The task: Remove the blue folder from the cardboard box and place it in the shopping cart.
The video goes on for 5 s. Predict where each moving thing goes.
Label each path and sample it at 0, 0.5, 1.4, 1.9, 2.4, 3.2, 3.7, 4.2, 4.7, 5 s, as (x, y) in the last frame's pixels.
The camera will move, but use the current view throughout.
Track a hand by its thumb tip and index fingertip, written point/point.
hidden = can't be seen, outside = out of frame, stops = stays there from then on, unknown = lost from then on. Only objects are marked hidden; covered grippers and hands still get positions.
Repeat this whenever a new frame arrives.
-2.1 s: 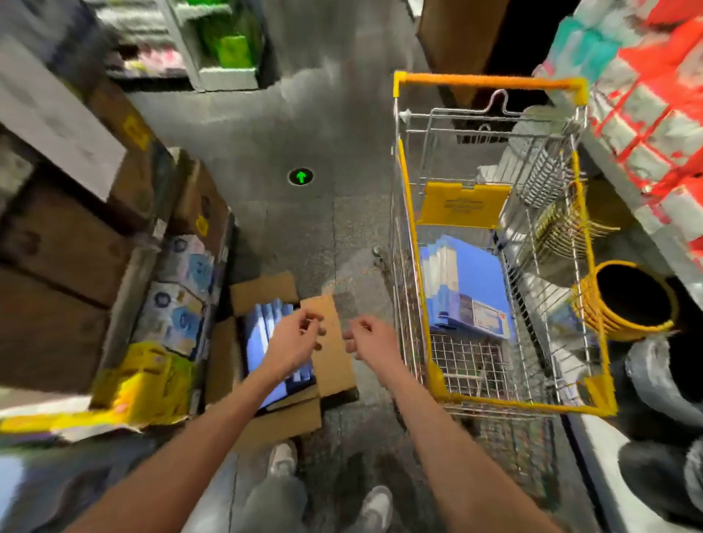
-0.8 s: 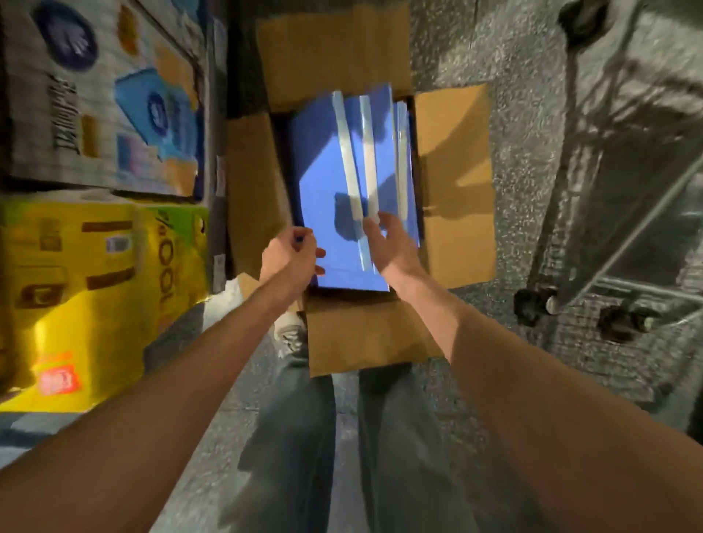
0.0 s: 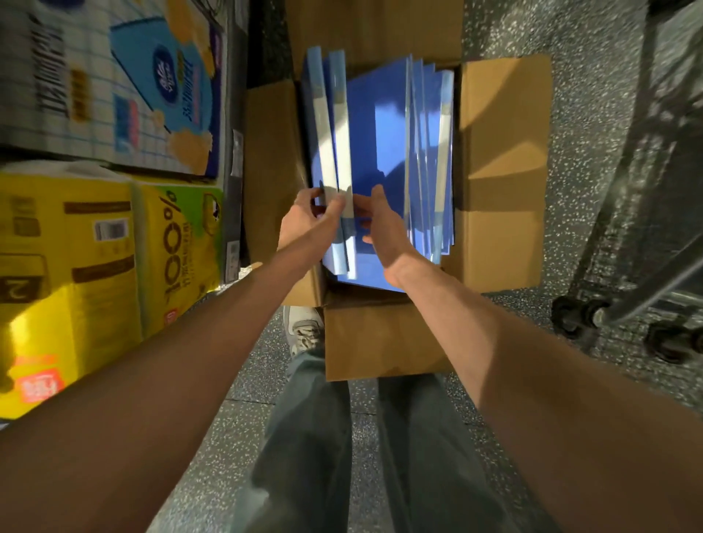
pair of blue A4 folders: (330, 165) (311, 169) hidden hidden hidden hidden outside outside stops
left hand: (341, 190)/(325, 189) (323, 200)/(301, 199) unknown
right hand: (381, 189)/(343, 205) (394, 219)/(363, 235) unknown

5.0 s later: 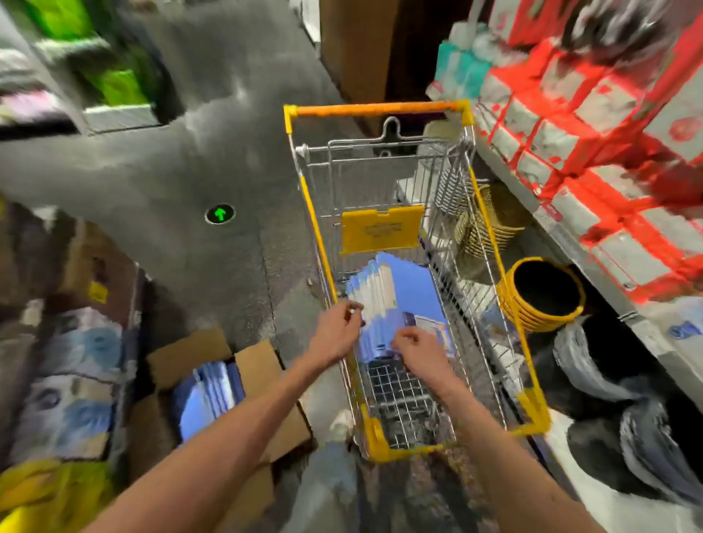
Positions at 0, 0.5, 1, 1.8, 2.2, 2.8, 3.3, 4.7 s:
pair of blue A4 folders: (198, 407) (198, 407) (198, 407) (198, 407) (198, 407) (179, 435) (169, 442) (168, 400)
left hand: (357, 310)/(362, 312) (183, 499)/(192, 493) outside (123, 468)/(130, 469) (161, 464)/(167, 466) (155, 448)/(155, 448) (161, 453)/(147, 454) (44, 425)/(21, 470)
right hand: (396, 341)/(392, 342) (250, 482)/(248, 482) (124, 523)/(128, 528) (166, 462)/(177, 460) (194, 453)/(214, 435) (186, 438)/(170, 458) (180, 450)/(170, 467) (165, 442)/(190, 457)

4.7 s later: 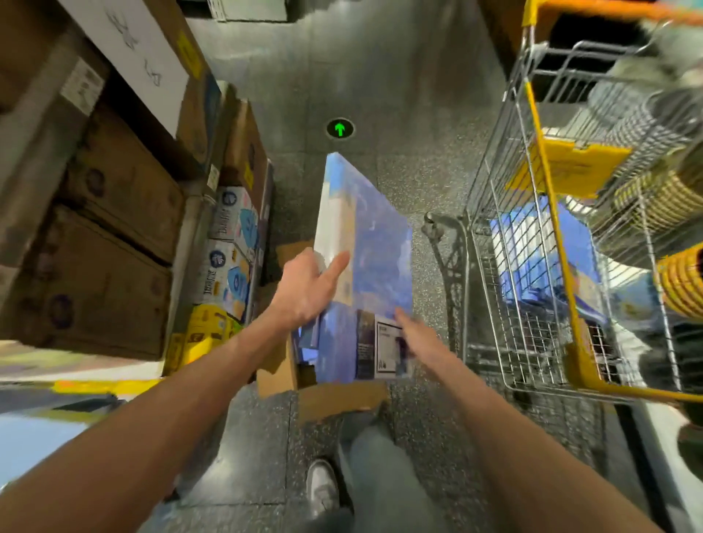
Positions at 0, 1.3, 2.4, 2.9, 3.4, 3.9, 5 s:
pair of blue A4 folders: (362, 275) (604, 318) (584, 250) (573, 253) stops
left hand: (343, 250)/(320, 282) (685, 297)/(671, 312) (654, 214)/(608, 212) (626, 227)/(588, 213) (634, 216)/(614, 212) (589, 258)/(580, 258) (276, 312)/(278, 314)
right hand: (392, 304)/(389, 326) outside outside (699, 274)/(681, 286) (684, 266)/(673, 273) (641, 317)/(624, 329) (322, 317)/(326, 330)

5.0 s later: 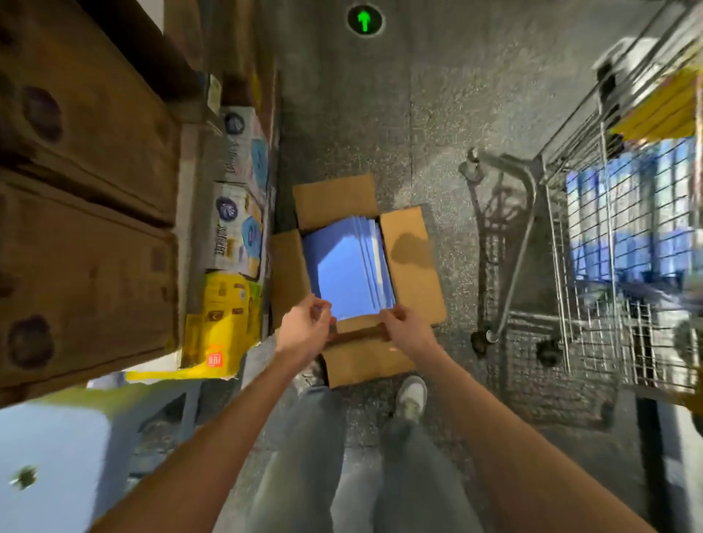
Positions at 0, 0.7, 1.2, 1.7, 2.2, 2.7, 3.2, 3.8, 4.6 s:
pair of blue A4 folders: (343, 269) (343, 269) (337, 264) (308, 270) (319, 271) (369, 241) (439, 249) outside outside
left hand: (327, 305)/(330, 307) (336, 285)/(336, 288) (333, 282)/(331, 284) (322, 279)/(307, 279) (330, 280)/(315, 281) (393, 227)/(367, 239) (440, 282)/(427, 345) outside outside
right hand: (384, 311)/(385, 323) (367, 290)/(377, 284) (365, 279)/(354, 290) (345, 284)/(329, 296) (368, 280)/(353, 295) (425, 270)/(420, 297) (558, 338)/(555, 379) outside outside

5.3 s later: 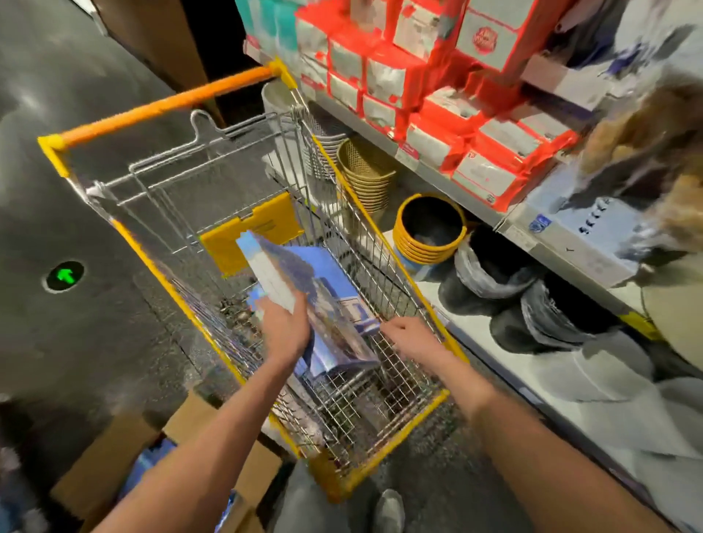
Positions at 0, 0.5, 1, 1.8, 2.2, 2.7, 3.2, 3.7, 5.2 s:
pair of blue A4 folders: (308, 308) (317, 280) (326, 284) stops
pair of blue A4 folders: (148, 467) (148, 467) (148, 467) (148, 467) (148, 467) (148, 467) (148, 467) (148, 467) outside
left hand: (298, 298)/(289, 311) (311, 259)/(289, 268) (321, 269)/(311, 268) (196, 512)/(202, 504) outside outside outside outside outside
right hand: (380, 323)/(383, 344) (366, 301)/(367, 316) (358, 300)/(358, 314) (271, 481)/(271, 505) outside outside outside outside/(178, 524) outside

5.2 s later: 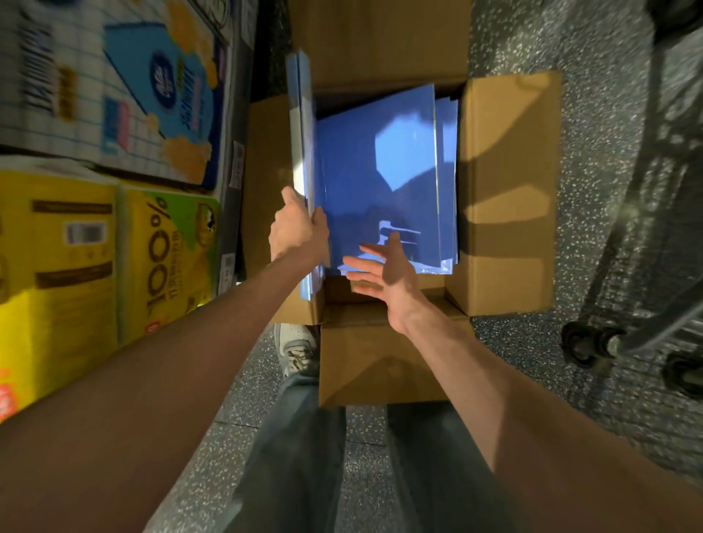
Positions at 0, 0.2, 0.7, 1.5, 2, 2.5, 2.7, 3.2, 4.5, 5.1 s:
pair of blue A4 folders: (306, 176) (303, 194) (376, 217) hidden hidden hidden hidden hidden outside outside
left hand: (317, 206)/(300, 203) (310, 216)/(290, 219) (477, 380)/(406, 277) unknown
right hand: (393, 232)/(361, 247) (413, 242)/(378, 257) (663, 336)/(582, 344) unknown

